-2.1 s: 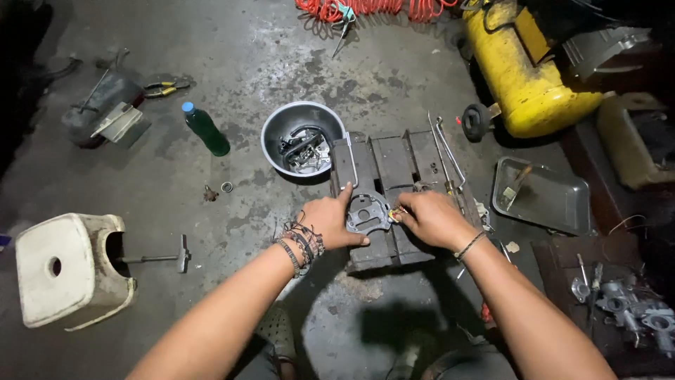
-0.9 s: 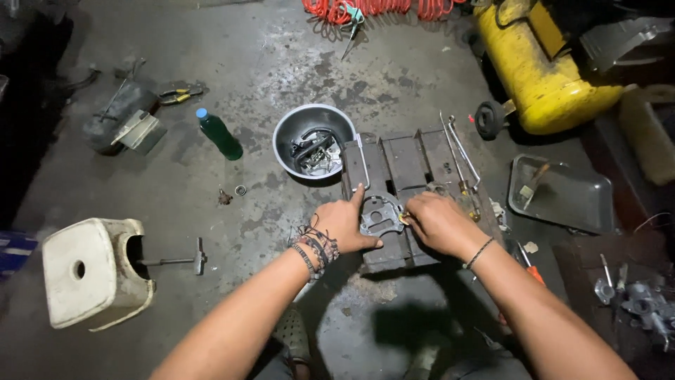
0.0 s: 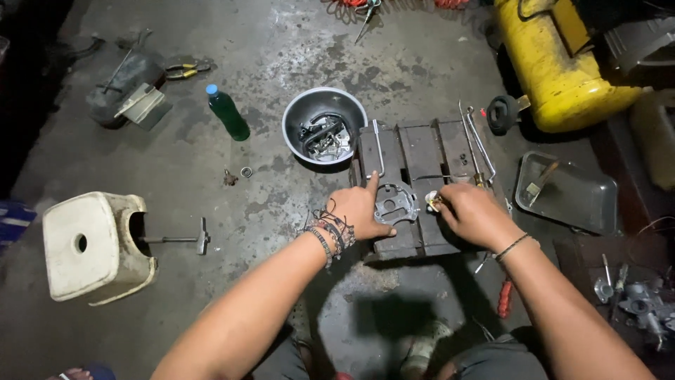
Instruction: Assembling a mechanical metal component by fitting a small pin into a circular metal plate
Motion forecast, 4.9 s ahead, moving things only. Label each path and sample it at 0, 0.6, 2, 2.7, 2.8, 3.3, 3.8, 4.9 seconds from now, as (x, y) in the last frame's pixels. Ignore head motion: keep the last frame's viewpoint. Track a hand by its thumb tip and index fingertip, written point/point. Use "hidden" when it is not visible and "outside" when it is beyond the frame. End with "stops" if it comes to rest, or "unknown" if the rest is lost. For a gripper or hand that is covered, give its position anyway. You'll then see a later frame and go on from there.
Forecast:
small yellow sealant tube: (435, 202) (422, 211) (434, 191) (431, 200) (428, 202) (424, 207) (426, 203) (428, 194)
left hand: (396, 234)/(374, 175) (396, 233)/(376, 174) (394, 233)/(369, 191) (396, 233)/(369, 196) (396, 233)/(369, 196) (397, 234)/(370, 196) (398, 234)/(370, 196) (384, 233)/(381, 177)
right hand: (442, 210)/(446, 209) (426, 215)/(431, 213) (437, 193)/(427, 178) (427, 205)/(420, 194) (427, 209)/(419, 194) (424, 216)/(418, 203) (424, 213)/(425, 202) (428, 205)/(425, 184)

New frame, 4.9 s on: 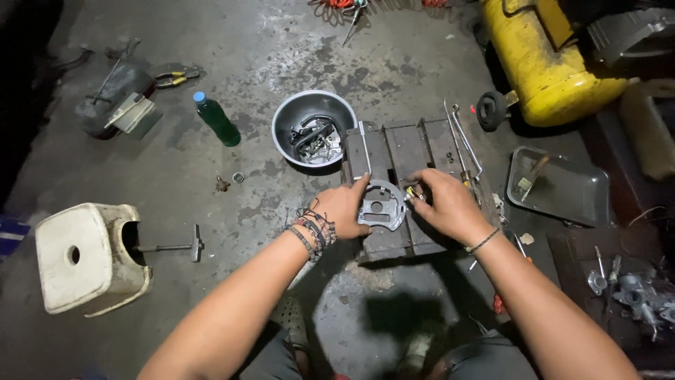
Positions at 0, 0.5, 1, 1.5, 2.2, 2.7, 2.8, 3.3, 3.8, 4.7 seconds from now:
left hand: (370, 234)/(366, 178) (366, 229)/(368, 179) (363, 228)/(369, 182) (362, 224)/(373, 181) (358, 219)/(376, 181) (360, 219)/(373, 182) (360, 218)/(372, 179) (365, 214)/(376, 182) (366, 210)/(371, 186) (371, 200)/(375, 184)
right hand: (414, 204)/(410, 183) (412, 210)/(407, 194) (411, 206)/(408, 191) (411, 207)/(406, 191) (415, 202)/(409, 187) (415, 211)/(412, 201) (418, 207)/(413, 198) (416, 204)/(415, 193) (415, 205)/(412, 194) (415, 195)/(413, 184)

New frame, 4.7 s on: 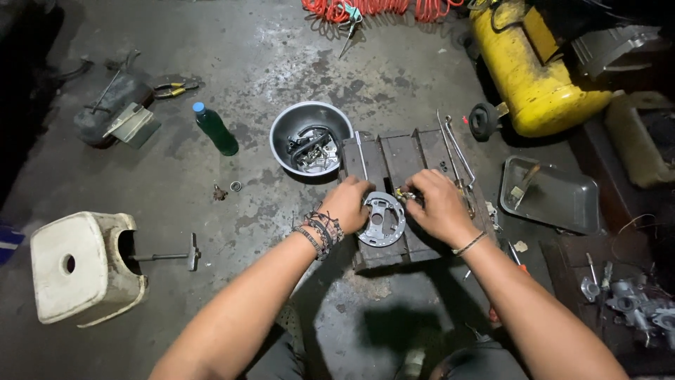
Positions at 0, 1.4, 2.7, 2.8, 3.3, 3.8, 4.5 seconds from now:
left hand: (368, 208)/(372, 193) (365, 206)/(353, 199) (380, 202)/(380, 197) (382, 208)/(381, 196) (349, 205)/(336, 196) (371, 215)/(346, 191) (368, 212)/(355, 183)
right hand: (411, 203)/(409, 192) (410, 200)/(407, 191) (412, 202)/(409, 195) (412, 208)/(407, 199) (423, 189)/(424, 180) (411, 198)/(410, 189) (407, 201)/(403, 192)

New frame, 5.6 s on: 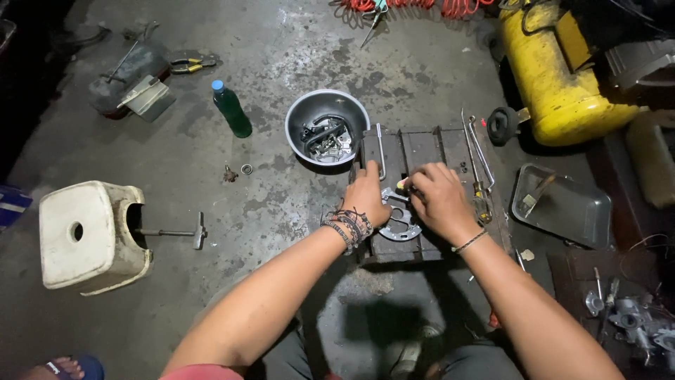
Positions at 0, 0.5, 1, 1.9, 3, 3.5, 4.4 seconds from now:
small yellow sealant tube: (404, 185) (397, 190) (416, 187) (395, 179) (420, 192) (416, 198) (425, 179)
small white tube cap: hidden hidden hidden (430, 200) (430, 190) (425, 197) (430, 176)
left hand: (386, 205)/(377, 177) (387, 205)/(377, 178) (405, 200)/(402, 165) (400, 188)/(385, 172) (417, 209)/(409, 185) (410, 214)/(407, 191) (418, 192)/(415, 173)
right hand: (415, 195)/(412, 189) (411, 205)/(409, 196) (422, 187)/(422, 173) (438, 210)/(437, 195) (426, 201)/(422, 176) (430, 192)/(422, 180) (435, 161)/(427, 188)

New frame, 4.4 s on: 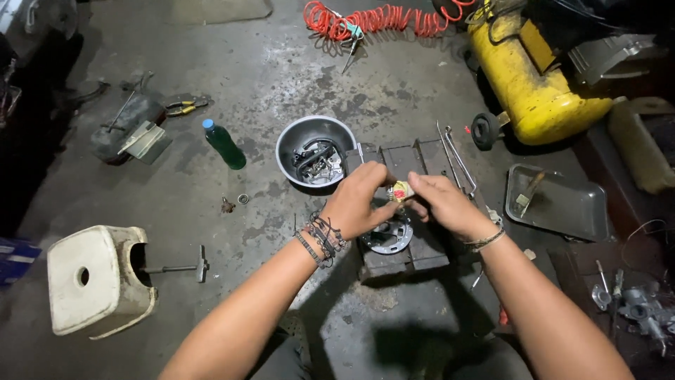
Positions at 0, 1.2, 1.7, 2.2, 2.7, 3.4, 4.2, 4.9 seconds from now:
circular metal plate: (387, 231) (387, 231) (387, 231) (378, 228) (378, 231) (381, 250) stops
small yellow sealant tube: (400, 191) (415, 175) stops
small white tube cap: (409, 188) hidden (425, 168) stops
dirty grey rag: hidden hidden hidden (435, 209) (436, 217) (437, 221) (419, 208) (402, 195)
left hand: (396, 204)/(390, 187) (349, 227)/(340, 237) (357, 224)/(355, 225) (372, 257)/(355, 202) (373, 252)/(353, 194) (426, 188)/(428, 164) (372, 171)/(392, 166) (397, 158)/(396, 182)
right hand: (411, 173)/(407, 200) (423, 189)/(424, 172) (417, 216)/(408, 203) (418, 239)/(406, 212) (439, 210)/(438, 206) (442, 196)/(435, 191) (390, 262)/(374, 200) (449, 193)/(365, 211)

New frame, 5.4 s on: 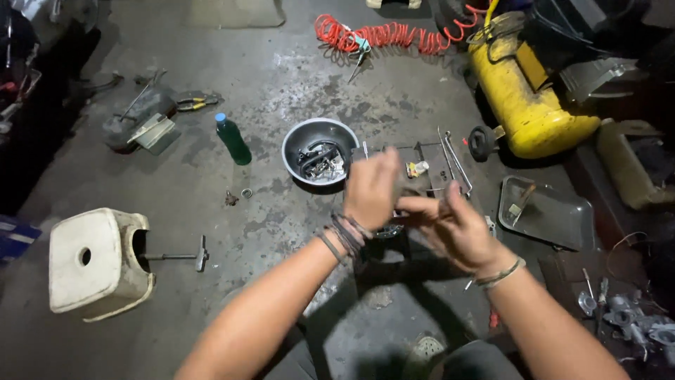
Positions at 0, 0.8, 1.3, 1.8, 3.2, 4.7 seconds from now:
circular metal plate: (387, 228) (387, 228) (387, 228) (394, 196) (388, 197) (398, 198)
dirty grey rag: (400, 182) (441, 210) (451, 200) stops
left hand: (393, 152)/(397, 182) (357, 212)/(344, 206) (352, 209)/(356, 204) (354, 212)/(359, 204) stops
right hand: (458, 179)/(382, 203) (445, 214)/(450, 185) (416, 235)/(406, 213) (418, 237)/(403, 222) (418, 239)/(404, 229) (423, 241)/(403, 222)

